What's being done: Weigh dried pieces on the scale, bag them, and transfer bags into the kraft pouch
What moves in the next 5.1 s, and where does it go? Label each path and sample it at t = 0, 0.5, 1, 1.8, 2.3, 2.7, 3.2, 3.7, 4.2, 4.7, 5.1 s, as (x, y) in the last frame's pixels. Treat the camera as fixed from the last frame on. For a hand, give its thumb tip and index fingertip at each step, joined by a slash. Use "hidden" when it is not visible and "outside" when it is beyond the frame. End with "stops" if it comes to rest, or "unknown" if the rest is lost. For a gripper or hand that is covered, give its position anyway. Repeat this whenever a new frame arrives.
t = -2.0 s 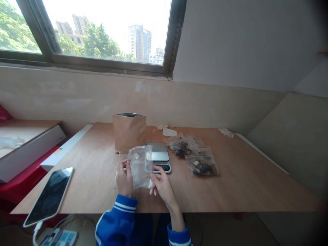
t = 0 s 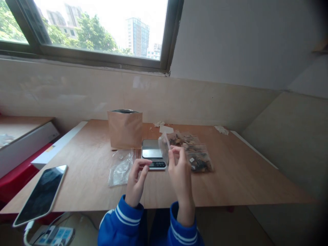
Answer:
clear zip bag for dark dried slices: (166, 148) (141, 169) (140, 176) (149, 176) (140, 161) (137, 159) (133, 160) (129, 162) (130, 163) (130, 160) (129, 154)
bunch of dark dried slices: hidden hidden hidden hidden hidden hidden hidden hidden (132, 157) (134, 148) (139, 139)
left hand: (146, 165)/(150, 164) (146, 166)/(148, 169) (141, 168)/(144, 173) (127, 165)/(138, 166) (131, 151)/(136, 149) (128, 150)/(133, 149) (129, 152)/(132, 149) (127, 153)/(130, 152) (128, 154)/(131, 153) (122, 152)/(128, 153) (121, 153)/(126, 151)
right hand: (172, 151)/(171, 152) (147, 170)/(144, 172) (142, 173)/(144, 173) (165, 166)/(163, 169) (151, 154)/(146, 150) (133, 148)/(130, 146) (130, 152)/(129, 151) (125, 157)/(128, 157) (124, 159)/(124, 156) (133, 148)/(132, 149) (137, 138)/(136, 139)

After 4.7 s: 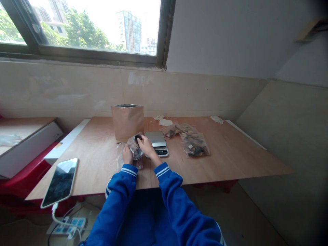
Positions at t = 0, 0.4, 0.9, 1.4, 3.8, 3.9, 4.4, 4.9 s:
bunch of dark dried slices: (138, 139) (143, 130) (141, 113) (127, 99) hidden hidden hidden hidden
small dried piece: hidden hidden hidden hidden (111, 136) (111, 115) hidden hidden
right hand: (138, 139)/(136, 140) (141, 129)/(139, 131) (139, 110)/(137, 112) (127, 98)/(126, 98) (114, 136)/(111, 136) (113, 118)/(111, 118) (131, 105)/(128, 105) (140, 136)/(135, 140)

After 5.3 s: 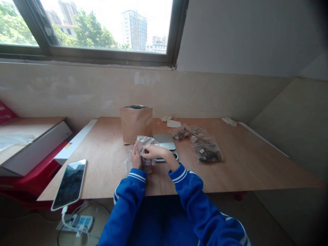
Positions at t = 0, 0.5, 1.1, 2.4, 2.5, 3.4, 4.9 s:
pinch of dark dried pieces: hidden hidden hidden (146, 155) (147, 154) (140, 106) hidden
left hand: (136, 145)/(140, 143) (137, 144)/(140, 139) (135, 145)/(139, 140) (135, 145)/(138, 139) (135, 145)/(137, 139) (130, 146)/(131, 140) (142, 143)/(145, 144)
right hand: (143, 155)/(142, 156) (145, 157)/(141, 160) (142, 161)/(136, 158) (143, 158)/(144, 157) (143, 157)/(144, 158) (140, 106)/(136, 107) (158, 137)/(153, 140)

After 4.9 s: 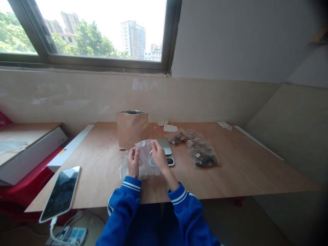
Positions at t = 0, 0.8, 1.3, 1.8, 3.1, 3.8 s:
clear zip bag for dark dried slices: (145, 157) (131, 165) stops
clear zip bag of brown dried pieces: (178, 138) (178, 138) (178, 138) (178, 138) (157, 162) (155, 164)
left hand: (137, 149)/(140, 149) (126, 157)/(120, 149) (140, 166)/(140, 157) (138, 166)/(141, 162) (159, 165)/(161, 168) (155, 164)/(159, 163)
right hand: (152, 142)/(148, 145) (192, 160)/(198, 154) (187, 155)/(188, 152) (176, 143)/(174, 143) (162, 167)/(160, 169) (159, 170)/(156, 172)

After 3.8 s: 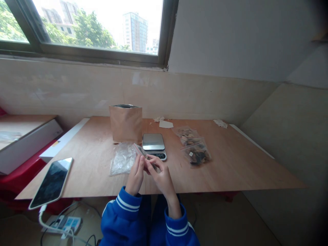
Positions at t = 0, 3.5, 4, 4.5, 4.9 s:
clear zip bag of brown dried pieces: (143, 156) (131, 144) stops
handful of brown dried pieces: hidden (133, 101) (131, 88) hidden hidden
left hand: (144, 157)/(149, 156) (124, 144)/(134, 145) (125, 144)/(134, 145) unknown
right hand: (147, 162)/(144, 165) (133, 95)/(131, 93) (128, 84)/(126, 88) (122, 100)/(124, 105) (118, 110)/(123, 115)

